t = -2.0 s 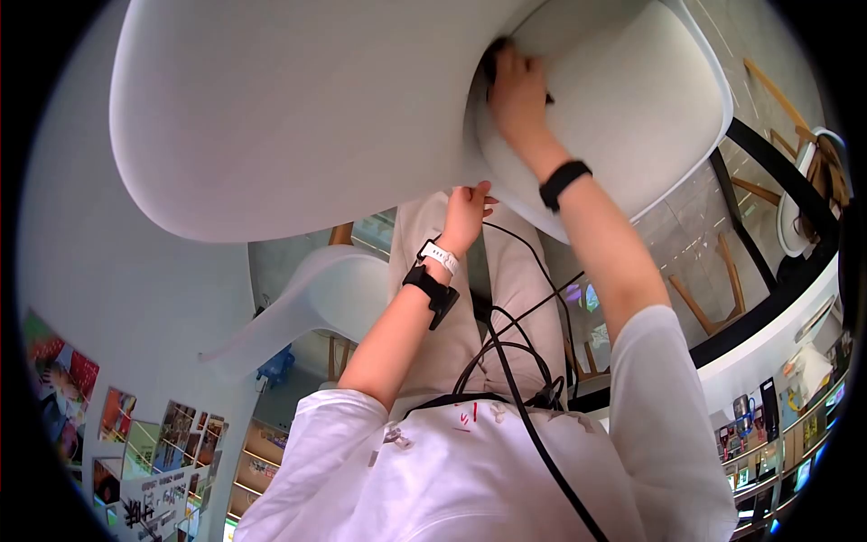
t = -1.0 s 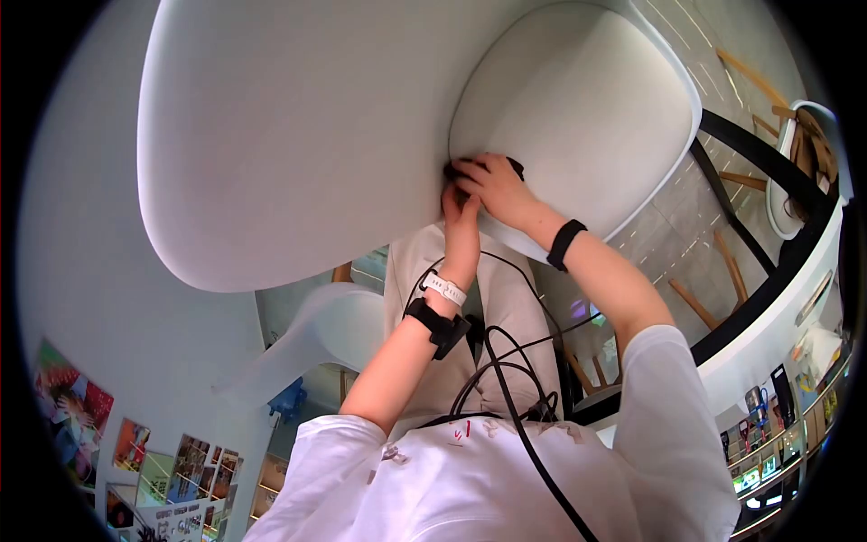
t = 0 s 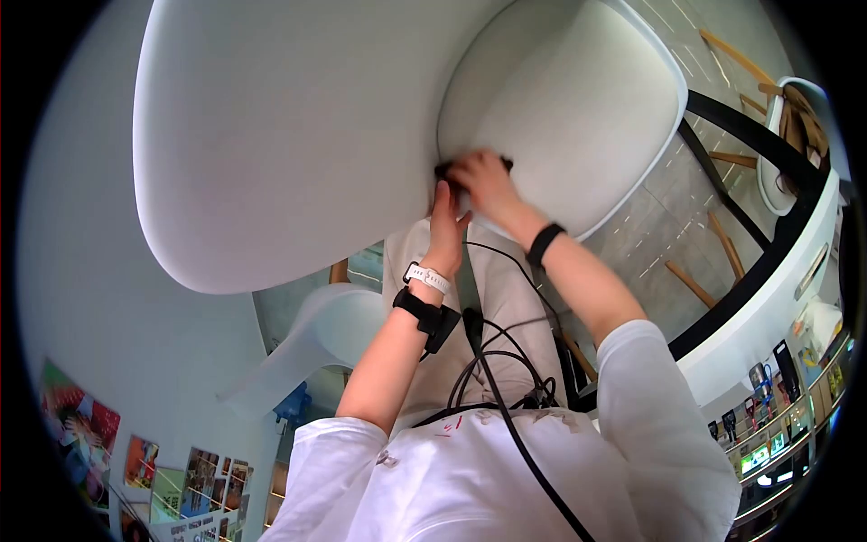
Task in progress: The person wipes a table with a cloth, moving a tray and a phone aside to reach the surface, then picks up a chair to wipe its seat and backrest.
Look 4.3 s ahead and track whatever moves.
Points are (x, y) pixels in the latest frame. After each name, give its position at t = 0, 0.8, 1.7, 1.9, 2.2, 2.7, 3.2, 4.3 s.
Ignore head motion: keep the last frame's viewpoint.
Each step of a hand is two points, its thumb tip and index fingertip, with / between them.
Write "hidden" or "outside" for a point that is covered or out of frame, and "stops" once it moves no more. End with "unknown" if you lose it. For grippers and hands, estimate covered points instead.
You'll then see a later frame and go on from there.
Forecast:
dark brown cloth: (469, 171) (530, 207) (598, 55) (508, 168) (594, 32) (533, 47) (505, 69) (581, 21)
left hand: (442, 184)/(447, 176) (487, 196)/(465, 159) (485, 203)/(466, 164) (484, 200)/(465, 163) (486, 202)/(468, 164) (482, 207)/(467, 168) (483, 205)/(470, 164) (492, 190)/(467, 136)
right hand: (475, 173)/(457, 161) (523, 206)/(515, 197) (589, 62)/(589, 50) (504, 160)/(496, 150) (580, 35)/(581, 18) (519, 58)/(522, 40) (502, 71)/(499, 54) (591, 21)/(580, 6)

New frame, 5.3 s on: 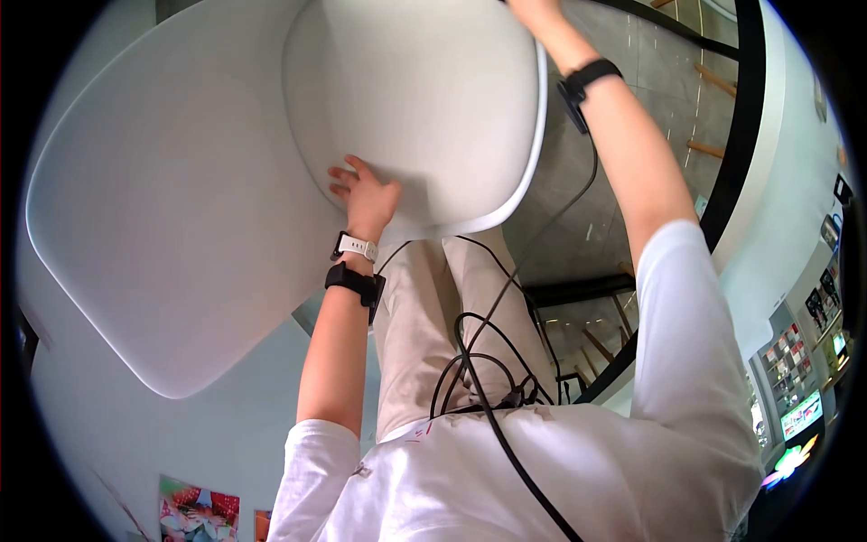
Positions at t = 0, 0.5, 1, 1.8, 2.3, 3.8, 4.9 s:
dark brown cloth: (508, 3) (524, 169) (482, 181) (433, 150) (419, 169) (358, 95) (328, 79)
left hand: (391, 181)/(344, 160) (389, 184)/(340, 164) (388, 183)/(342, 162) (356, 203)/(342, 192) (360, 199)/(348, 189) (399, 200)/(388, 182) (412, 207)/(415, 201)
right hand: outside (533, 167)/(518, 155) (472, 184)/(460, 179) (433, 146)/(422, 140) (413, 154)/(404, 149) (363, 94)/(349, 83) (342, 91)/(326, 78)

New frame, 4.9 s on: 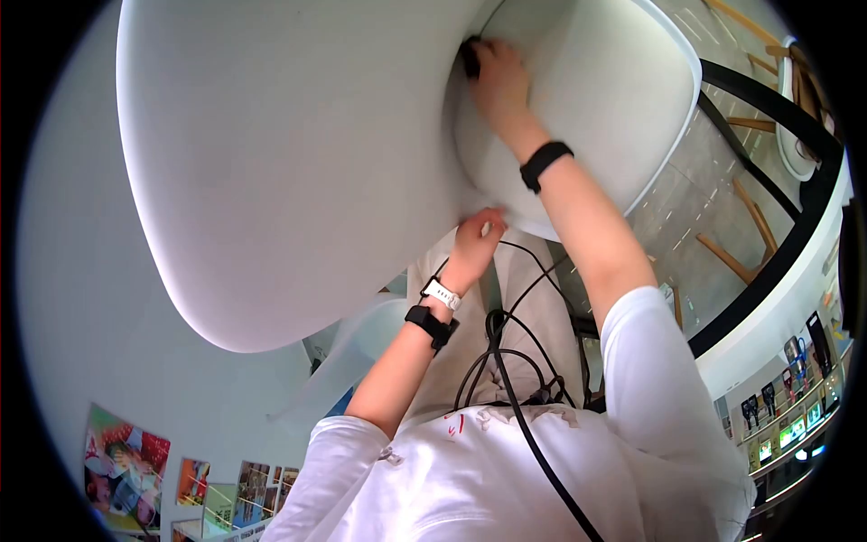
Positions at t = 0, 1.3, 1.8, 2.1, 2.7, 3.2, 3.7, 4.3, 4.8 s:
dark brown cloth: (473, 57) (556, 242) (518, 212) (658, 185) (654, 119) (524, 187) (682, 102) (111, 469) hidden
left hand: (497, 228)/(498, 222) (506, 223)/(512, 220) (465, 153)/(434, 137) (471, 159)/(436, 139) (506, 157)/(447, 144) (485, 147)/(463, 159) (503, 144)/(494, 162) (230, 523)/(177, 470) (189, 320)/(228, 293)
right hand: (480, 77)/(472, 54) (549, 253)/(542, 238) (485, 232)/(477, 222) (653, 186)/(661, 183) (657, 117)/(653, 106) (503, 203)/(498, 193) (680, 99)/(684, 91) unknown

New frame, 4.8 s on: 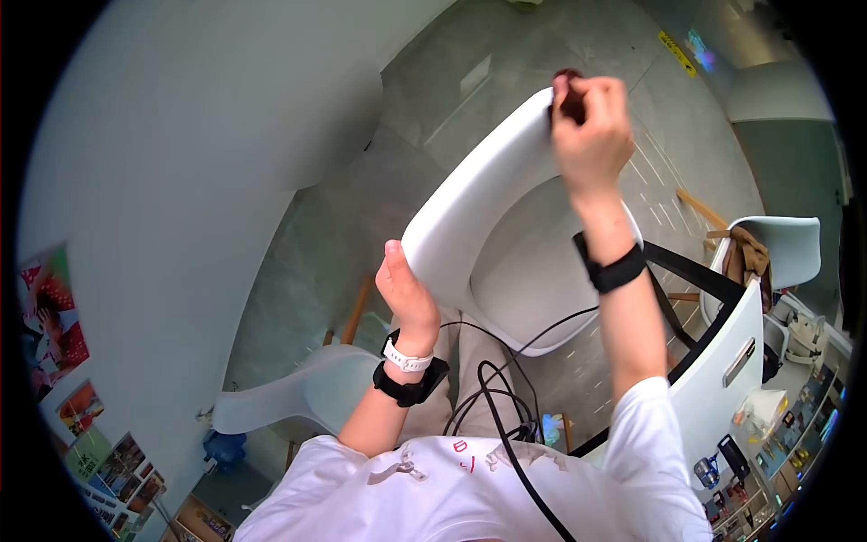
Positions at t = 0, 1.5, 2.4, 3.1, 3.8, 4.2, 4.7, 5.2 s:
dark brown cloth: (569, 99) (426, 274) (449, 198) (557, 90) (598, 159) (580, 98) (573, 174) (620, 155)
left hand: (386, 243)/(423, 246) (354, 244)/(411, 228) (395, 239)/(423, 252) (463, 212)/(448, 183) (454, 210)/(441, 186) (450, 204)/(435, 180) (447, 207)/(431, 187) (461, 211)/(445, 187)
right hand: (563, 94)/(564, 97) (415, 283)/(401, 267) (449, 197)/(438, 185) (560, 63)/(567, 70) (611, 137)/(603, 142) (584, 85)/(585, 97) (578, 165)/(580, 170) (624, 146)/(623, 152)

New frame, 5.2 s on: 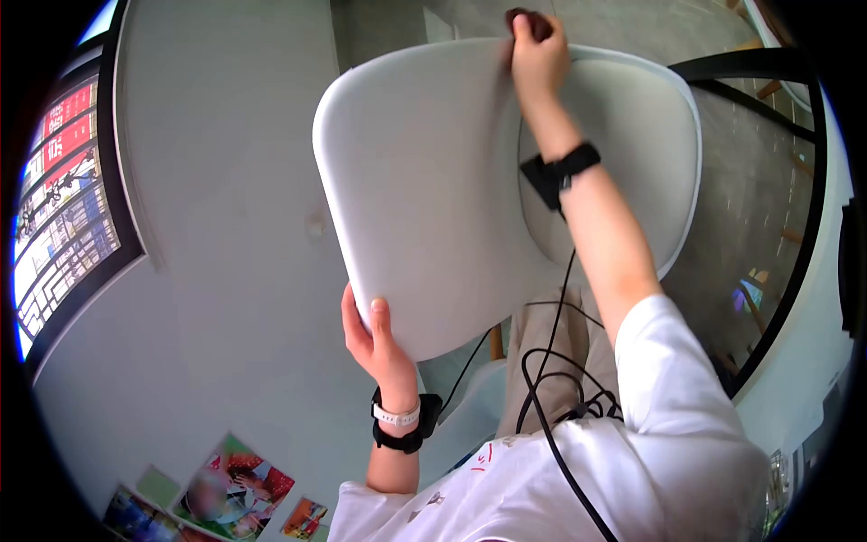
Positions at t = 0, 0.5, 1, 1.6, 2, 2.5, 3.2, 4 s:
dark brown cloth: (530, 27) (452, 119) (455, 80) (434, 138) (535, 72) (423, 126) (429, 210) (335, 130)
left hand: (372, 298)/(363, 276) (368, 298)/(358, 277) (372, 304)/(361, 282) (372, 304)/(361, 281) (373, 306)/(364, 283) (361, 309)/(359, 282) (362, 310)/(360, 284) (323, 340)/(354, 278)
right hand: (519, 16)/(531, 20) (412, 126)/(424, 118) (432, 70)/(439, 76) (406, 123)/(419, 121) (533, 59)/(541, 59) (399, 162)/(396, 152) (412, 225)/(414, 223) (323, 129)/(321, 122)

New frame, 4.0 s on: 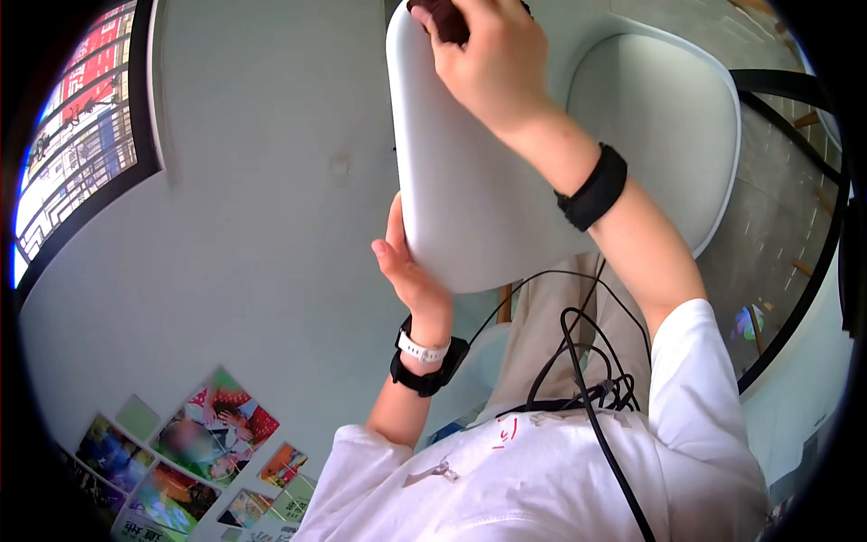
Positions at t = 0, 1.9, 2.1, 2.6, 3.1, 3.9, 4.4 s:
dark brown cloth: (444, 18) (583, 66) (567, 124) (564, 167) (570, 205) (594, 205) (590, 135)
left hand: (370, 243)/(410, 189) (413, 230)/(418, 198) stops
right hand: (431, 15)/(433, 7) (590, 25)/(602, 24) (563, 126)/(567, 118) (559, 166)/(562, 158) (563, 193)/(562, 184) (591, 182)/(584, 173) (592, 151)/(585, 127)

